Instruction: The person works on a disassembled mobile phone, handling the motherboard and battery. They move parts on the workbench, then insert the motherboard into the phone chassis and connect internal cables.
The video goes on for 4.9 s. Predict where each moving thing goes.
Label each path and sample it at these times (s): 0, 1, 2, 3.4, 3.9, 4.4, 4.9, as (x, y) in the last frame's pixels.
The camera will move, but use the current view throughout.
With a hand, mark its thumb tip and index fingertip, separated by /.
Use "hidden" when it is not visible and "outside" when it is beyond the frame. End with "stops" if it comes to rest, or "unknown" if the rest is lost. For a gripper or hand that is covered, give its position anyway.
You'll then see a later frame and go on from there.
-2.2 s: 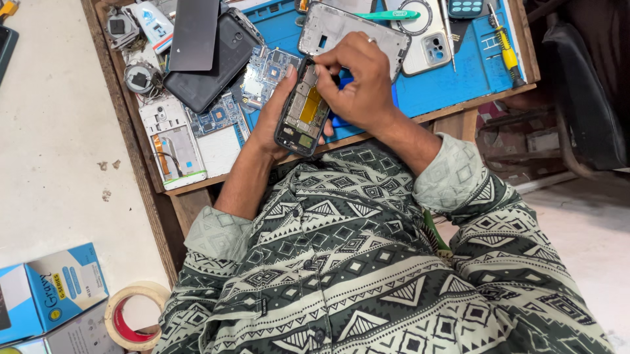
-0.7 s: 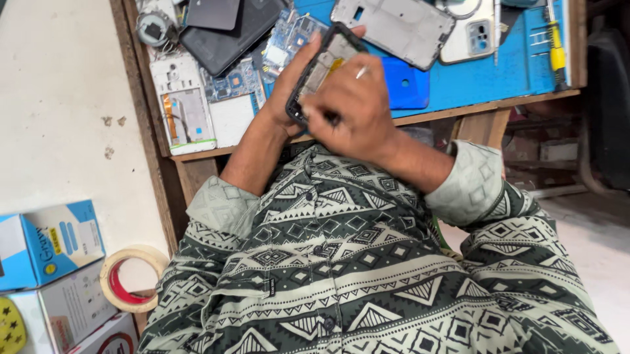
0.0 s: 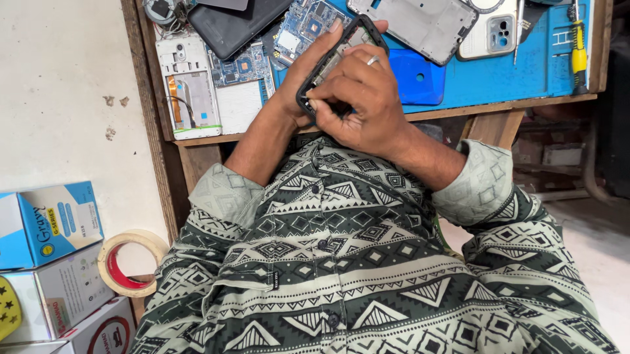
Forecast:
open black phone chassis with yellow strip: (341, 69) (339, 69) (339, 72) (319, 52) (313, 47) (311, 45) (310, 41)
left hand: (335, 24)/(387, 28) (332, 26)/(385, 29) (323, 22)/(373, 41) (296, 13)/(355, 9) (293, 24)/outside (289, 14)/outside (286, 11)/outside
right hand: (317, 104)/(318, 96) (315, 96)/(320, 88) (361, 18)/(365, 25) (386, 13)/(389, 7) (379, 25)/(375, 18) (370, 35)/(368, 29) (385, 22)/(384, 17)

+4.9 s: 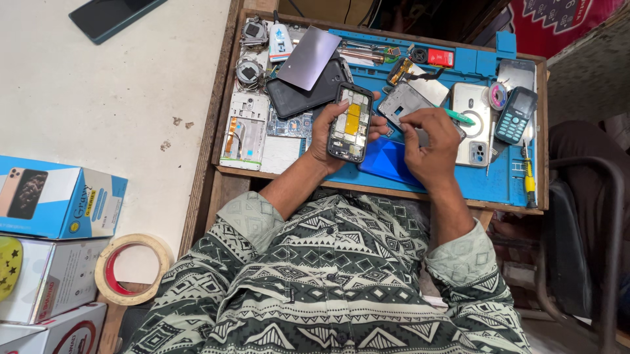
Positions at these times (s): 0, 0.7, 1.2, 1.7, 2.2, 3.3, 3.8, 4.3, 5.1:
open black phone chassis with yellow strip: (350, 122) (357, 126) (356, 126) (354, 125) (354, 124) (365, 138) (366, 140) (367, 140) (370, 151)
left hand: (343, 100)/(377, 96) (348, 102)/(381, 93) (333, 104)/(374, 100) (309, 104)/(373, 101) (303, 104)/(374, 98) (352, 112)/(391, 114) (355, 112)/(392, 117) (337, 104)/(393, 113) (344, 111)/(395, 126)
right hand: (404, 124)/(405, 121) (406, 122)/(407, 118) (406, 119)/(404, 110) (403, 118)/(400, 111) (399, 117)/(397, 110) (348, 163)/(346, 156) (346, 164)/(347, 157) (353, 153)/(357, 148) (391, 124)/(395, 122)

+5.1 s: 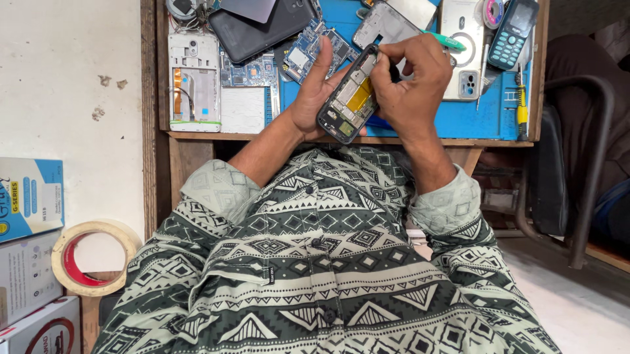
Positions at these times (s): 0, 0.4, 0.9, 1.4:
left hand: (319, 43)/(384, 59) (343, 55)/(385, 52) stops
right hand: (379, 57)/(385, 54) (352, 87)/(355, 80) (325, 122)/(324, 114) (335, 105)/(336, 97)

